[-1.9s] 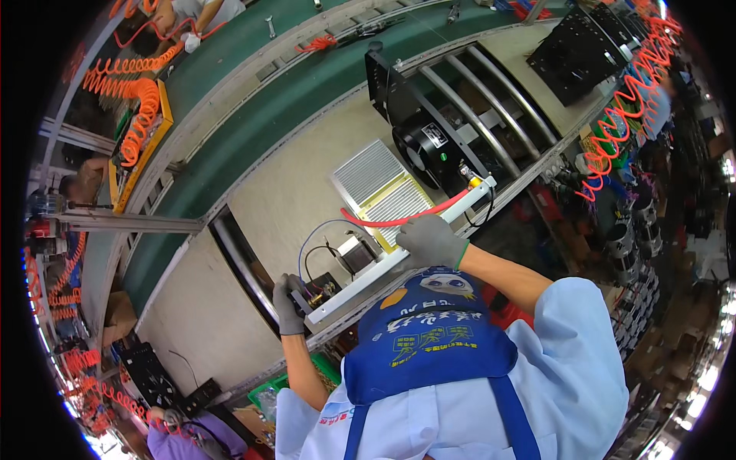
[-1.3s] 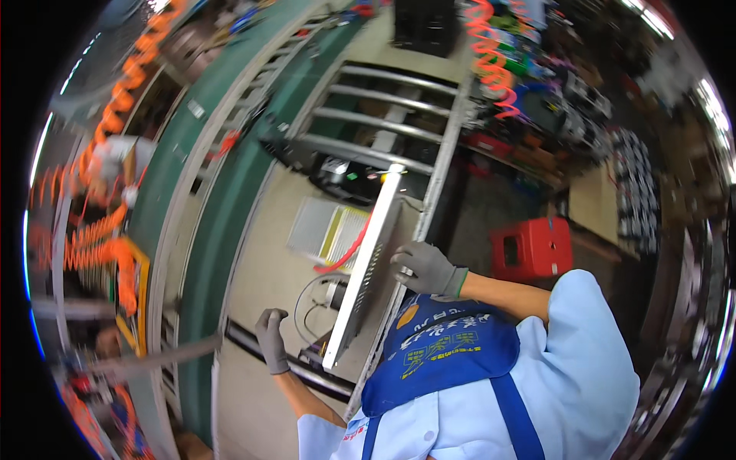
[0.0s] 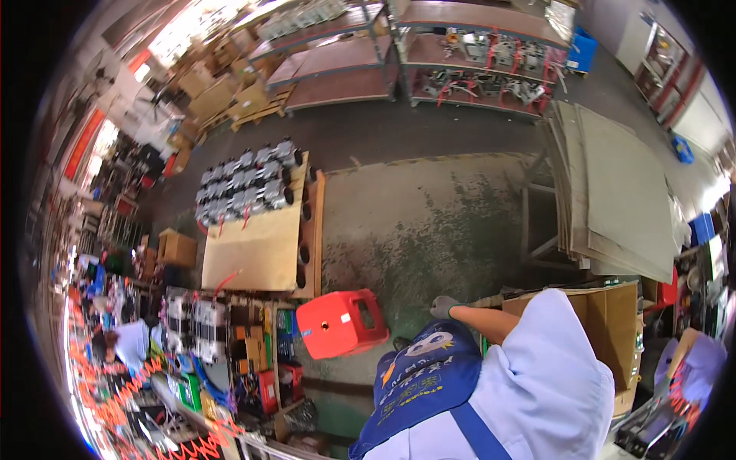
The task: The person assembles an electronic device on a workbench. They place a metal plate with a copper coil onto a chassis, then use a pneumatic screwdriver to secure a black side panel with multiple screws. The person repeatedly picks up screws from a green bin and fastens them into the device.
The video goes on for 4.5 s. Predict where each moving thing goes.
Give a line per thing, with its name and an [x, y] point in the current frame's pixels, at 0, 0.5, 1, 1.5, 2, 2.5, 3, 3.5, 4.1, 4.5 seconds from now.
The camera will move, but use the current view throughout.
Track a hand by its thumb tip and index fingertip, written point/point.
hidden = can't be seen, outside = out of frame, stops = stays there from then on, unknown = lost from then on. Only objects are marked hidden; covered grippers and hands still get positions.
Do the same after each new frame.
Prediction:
metal plate with copper coil and wires: [451, 48] [451, 48] [451, 48] [451, 48] [451, 48] [451, 48] hidden hidden [463, 50] [434, 50]
left hand: [383, 396]/[383, 397] [350, 306]/[353, 309] [356, 219]/[359, 223] [397, 173]/[395, 180] [399, 140]/[398, 142] [435, 68]/[435, 73] [466, 54]/[465, 56] [447, 50]/[447, 52] [463, 49]/[462, 50] [432, 43]/[431, 45]
right hand: [432, 310]/[435, 309] [449, 281]/[454, 282] [467, 214]/[471, 223] [489, 159]/[492, 162] [484, 142]/[486, 145] [493, 112]/[497, 117] [524, 94]/[524, 96] [529, 79]/[529, 82] [521, 71]/[521, 75] [520, 74]/[520, 77]

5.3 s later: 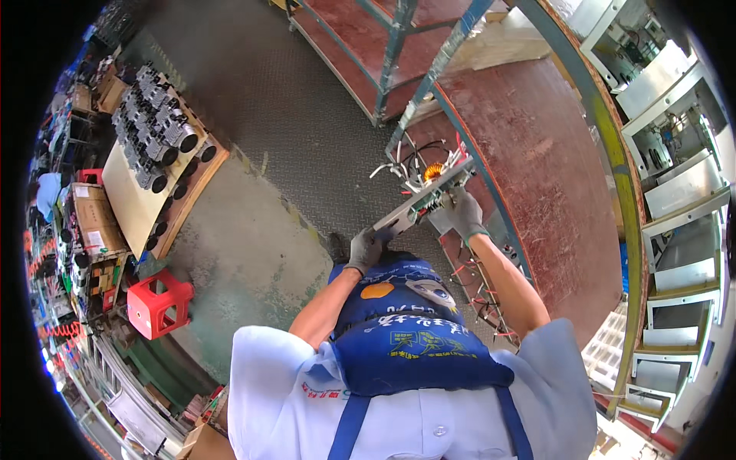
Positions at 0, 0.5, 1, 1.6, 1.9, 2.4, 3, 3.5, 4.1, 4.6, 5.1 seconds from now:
metal plate with copper coil and wires: [423, 198] [423, 218] [385, 232] [202, 299] [128, 349] [117, 383] [112, 403] [100, 400] [87, 396] hidden hidden
left hand: [379, 238]/[380, 233] [391, 260]/[388, 254] [357, 269]/[354, 264] [249, 339]/[242, 329] [172, 360]/[169, 335] [154, 404]/[147, 385] [142, 410]/[137, 407] [129, 406]/[125, 401] [102, 396]/[98, 389] [101, 410]/[92, 399] [133, 453]/[139, 457]
right hand: [446, 199]/[454, 195] [439, 178]/[451, 174] [407, 183]/[409, 186] [203, 253]/[203, 246] [117, 331]/[113, 332] [106, 370]/[106, 373] [103, 392]/[103, 394] [92, 392]/[92, 393] [82, 388]/[82, 389] unknown

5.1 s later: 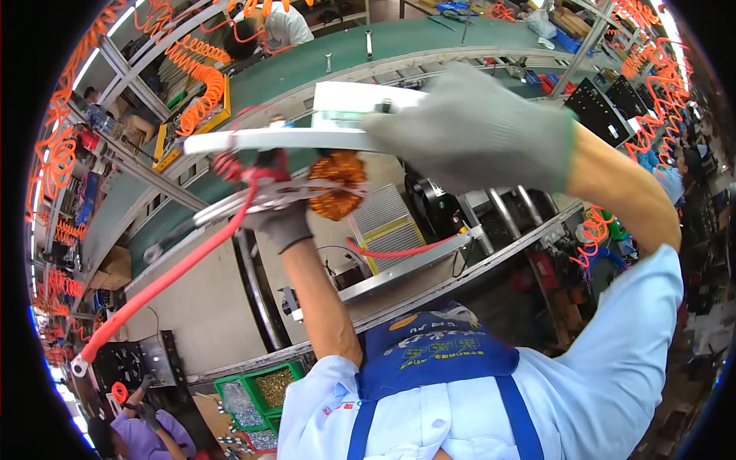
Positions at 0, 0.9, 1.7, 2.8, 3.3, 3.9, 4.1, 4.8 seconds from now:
metal plate with copper coil and wires: [328, 144] [306, 230] [333, 228] [340, 187] [340, 189] [335, 201] [334, 197] [333, 190]
left hand: [292, 171]/[270, 170] [270, 253]/[276, 245] [290, 266]/[298, 260] [356, 174]/[343, 159] [354, 179]/[349, 163] [364, 178]/[357, 160] [363, 174]/[348, 155] [286, 362]/[281, 362]
right hand: [423, 147]/[403, 134] [316, 189]/[309, 189] [335, 180]/[329, 171] [442, 183]/[447, 174] [436, 200]/[440, 180] [446, 199]/[443, 178] [438, 199]/[442, 177] [433, 158]/[428, 145]

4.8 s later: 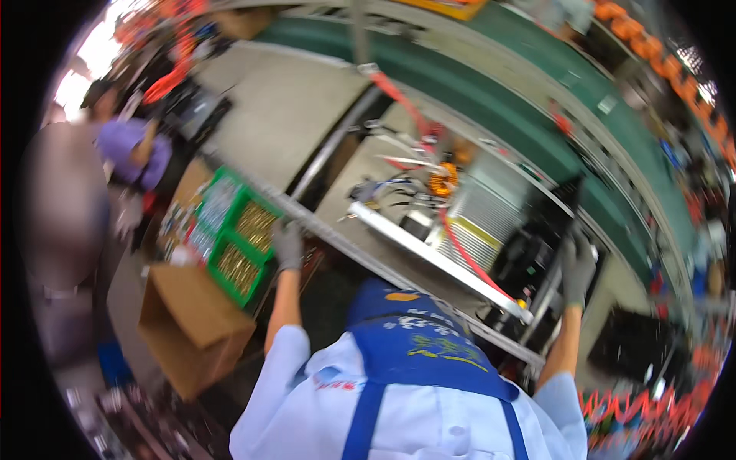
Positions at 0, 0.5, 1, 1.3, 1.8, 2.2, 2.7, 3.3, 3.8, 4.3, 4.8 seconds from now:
silver pneumatic screwdriver: [549, 389] [549, 389] [549, 389] [549, 389] [549, 389] [549, 389] [549, 389] [549, 389] [549, 389] [524, 388] [526, 388]
small brass screws: hidden hidden hidden hidden hidden hidden hidden [257, 242] [300, 235] [381, 223] [512, 206]
left hand: [291, 226]/[287, 220] [270, 238]/[255, 231] [281, 232]/[268, 226] [277, 234]/[266, 228] [264, 232]/[264, 231] [247, 230]/[264, 228] [265, 235]/[269, 228] [264, 244]/[263, 240] [310, 200]/[302, 191] [320, 184]/[329, 181] [515, 215]/[514, 209]
right hand: [570, 240]/[576, 227] [561, 264]/[573, 254] [538, 292]/[550, 292] [537, 292]/[546, 292] [539, 294]/[548, 297] [541, 291]/[547, 293] [539, 292]/[547, 293] [530, 292]/[536, 292] [538, 331]/[536, 333] [505, 369]/[502, 371] [521, 400]/[519, 397]

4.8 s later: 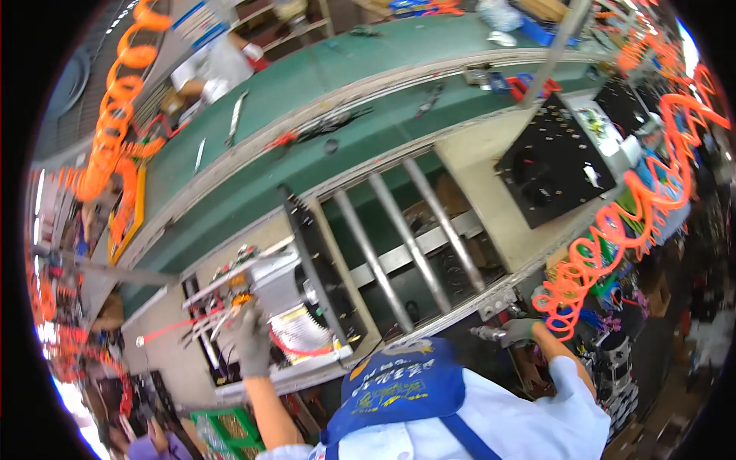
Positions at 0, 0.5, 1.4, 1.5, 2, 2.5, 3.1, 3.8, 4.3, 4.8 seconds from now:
metal plate with copper coil and wires: [239, 276] [239, 276] [239, 276] [239, 276] [239, 276] [241, 274] [247, 286] [248, 293] [246, 286] [243, 279]
silver pneumatic screwdriver: [495, 335] [386, 303] [357, 276] [356, 276] [372, 284] [379, 247] [351, 217] [348, 207] [344, 205] [342, 203]
small brass screws: [245, 306] [337, 284] [310, 263] [310, 261] [316, 262] [332, 226] [309, 229] [311, 235] [308, 230] [306, 227]
left hand: [250, 309]/[254, 299] [323, 279]/[335, 280] [300, 250]/[310, 256] [300, 250]/[310, 255] [305, 253]/[317, 256] [276, 252]/[277, 252] [290, 258]/[281, 252] [288, 262]/[281, 253] [288, 258]/[282, 252] [288, 253]/[281, 250]
right hand: [503, 346]/[504, 343] [409, 327]/[400, 301] [364, 305]/[366, 289] [363, 306]/[364, 288] [367, 313]/[367, 292] [392, 272]/[394, 255] [376, 236]/[376, 218] [373, 214]/[366, 200] [369, 215]/[364, 200] [365, 214]/[366, 201]

